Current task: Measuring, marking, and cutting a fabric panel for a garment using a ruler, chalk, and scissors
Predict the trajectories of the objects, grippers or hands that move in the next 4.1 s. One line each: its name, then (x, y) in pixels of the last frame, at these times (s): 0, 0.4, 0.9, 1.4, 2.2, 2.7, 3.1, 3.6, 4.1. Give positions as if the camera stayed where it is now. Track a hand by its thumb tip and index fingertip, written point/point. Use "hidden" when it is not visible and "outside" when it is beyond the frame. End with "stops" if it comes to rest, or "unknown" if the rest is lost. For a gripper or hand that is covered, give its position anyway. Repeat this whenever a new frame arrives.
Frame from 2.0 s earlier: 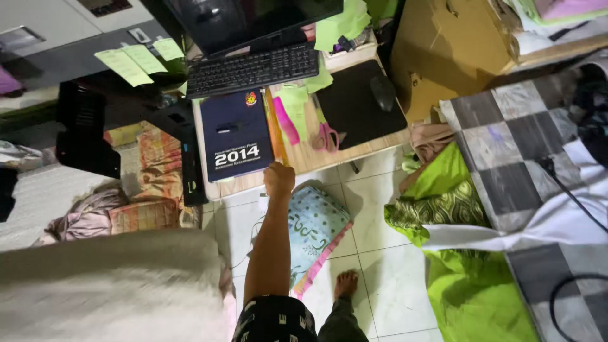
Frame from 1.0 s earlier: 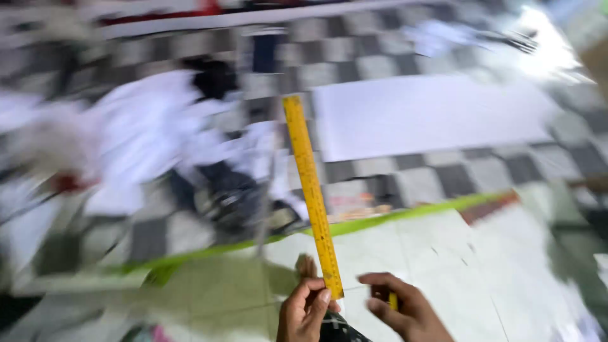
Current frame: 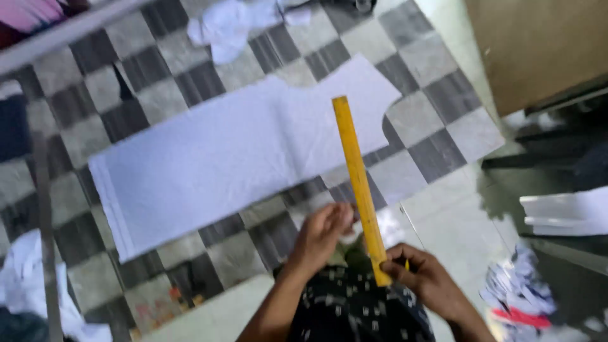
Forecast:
yellow ruler: (361, 191) (412, 173) (427, 164) (392, 150) (385, 120) (381, 124) (378, 123) (379, 129) (379, 131)
small yellow marking chalk: (407, 264) (481, 238) (497, 236) (460, 211) (443, 165) (443, 171) (436, 175) (434, 185) (435, 191)
left hand: (347, 211)/(353, 206) (414, 179)/(412, 179) (434, 175)/(431, 173) (395, 160)/(394, 159) (352, 125)/(352, 122) (356, 106)/(357, 95) (363, 112)/(366, 96) (363, 118)/(368, 103) (361, 119)/(366, 106)
right hand: (382, 261)/(380, 264) (457, 241)/(451, 242) (473, 239)/(467, 240) (439, 214)/(436, 218) (420, 168)/(419, 169) (419, 167)/(422, 170) (413, 172)/(416, 176) (412, 181)/(415, 186) (416, 186)/(419, 192)

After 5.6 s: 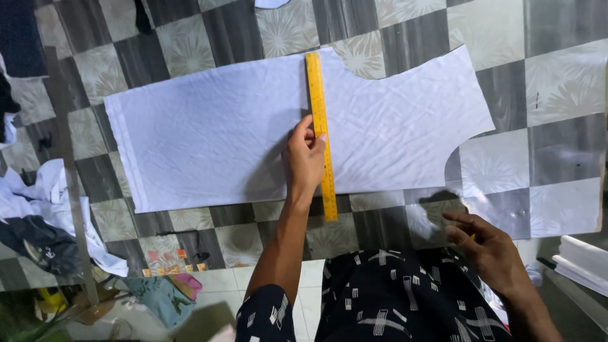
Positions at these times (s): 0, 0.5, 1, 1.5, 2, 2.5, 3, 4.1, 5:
yellow ruler: (322, 137) (319, 136) (318, 133) (318, 136) (318, 134) (319, 134) (317, 134) (318, 134) (242, 229)
small yellow marking chalk: (472, 237) (482, 244) hidden hidden hidden hidden hidden hidden hidden
left hand: (323, 135)/(312, 116) (321, 138)/(310, 119) (310, 160)/(303, 144) (326, 212)/(311, 205) (336, 207)/(313, 205) (338, 207)/(314, 204) (336, 207)/(315, 205) (336, 207)/(316, 208) (197, 195)/(196, 183)
right hand: (450, 230)/(443, 217) (456, 235)/(450, 224) (479, 221)/(481, 210) (529, 179)/(536, 173) stops

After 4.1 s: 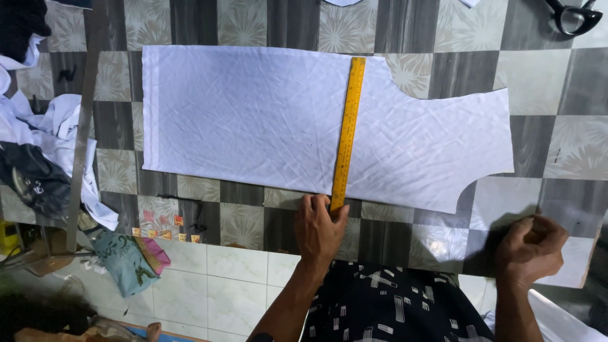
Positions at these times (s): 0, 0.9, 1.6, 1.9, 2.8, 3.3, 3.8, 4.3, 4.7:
yellow ruler: (348, 135) (277, 202) (332, 134) (335, 134) (338, 136) (337, 137) (338, 137) (337, 137) (341, 141)
left hand: (347, 209)/(328, 205) (244, 157)/(243, 146) (327, 195)/(309, 180) (334, 209)/(319, 193) (338, 213)/(324, 195) (338, 215)/(320, 197) (338, 214)/(321, 196) (336, 215)/(323, 198) (337, 218)/(326, 203)

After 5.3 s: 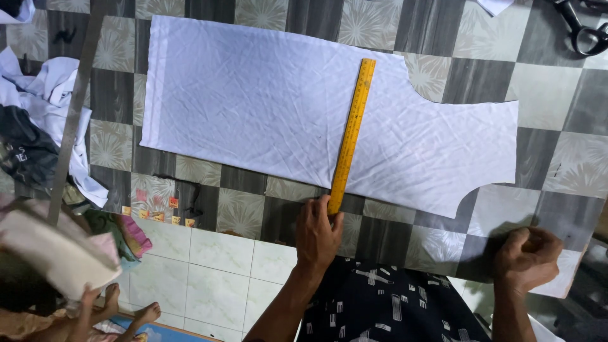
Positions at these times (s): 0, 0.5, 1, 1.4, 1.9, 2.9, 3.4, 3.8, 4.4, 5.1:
yellow ruler: (351, 136) (351, 137) (350, 136) (354, 137) (404, 163) (469, 181) (457, 178) (455, 184) stops
left hand: (341, 213)/(329, 197) (341, 212)/(330, 195) (341, 212)/(329, 195) (340, 212)/(330, 195) (374, 231)/(369, 214) (448, 257)/(438, 245) (440, 257)/(429, 244) stops
right hand: (527, 233)/(532, 231) (527, 233)/(533, 231) (526, 233)/(533, 231) (529, 234)/(533, 231) (529, 234)/(530, 231) (597, 186)/(597, 185) (600, 186)/(600, 183) stops

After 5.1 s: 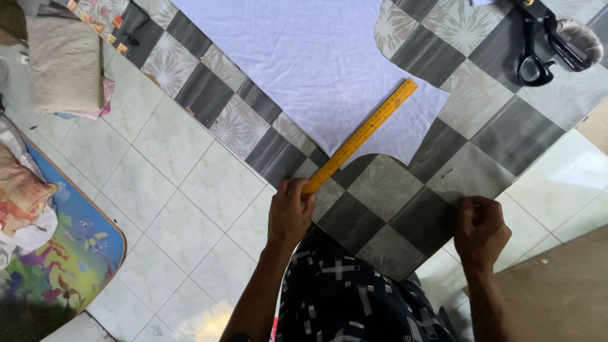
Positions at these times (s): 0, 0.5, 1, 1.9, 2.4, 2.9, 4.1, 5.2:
left hand: (312, 197)/(306, 181) (312, 196)/(306, 181) (312, 196)/(307, 182) (313, 198)/(307, 183) (314, 198)/(307, 183) (314, 199)/(307, 183) (322, 188)/(316, 172) (321, 192)/(313, 174)

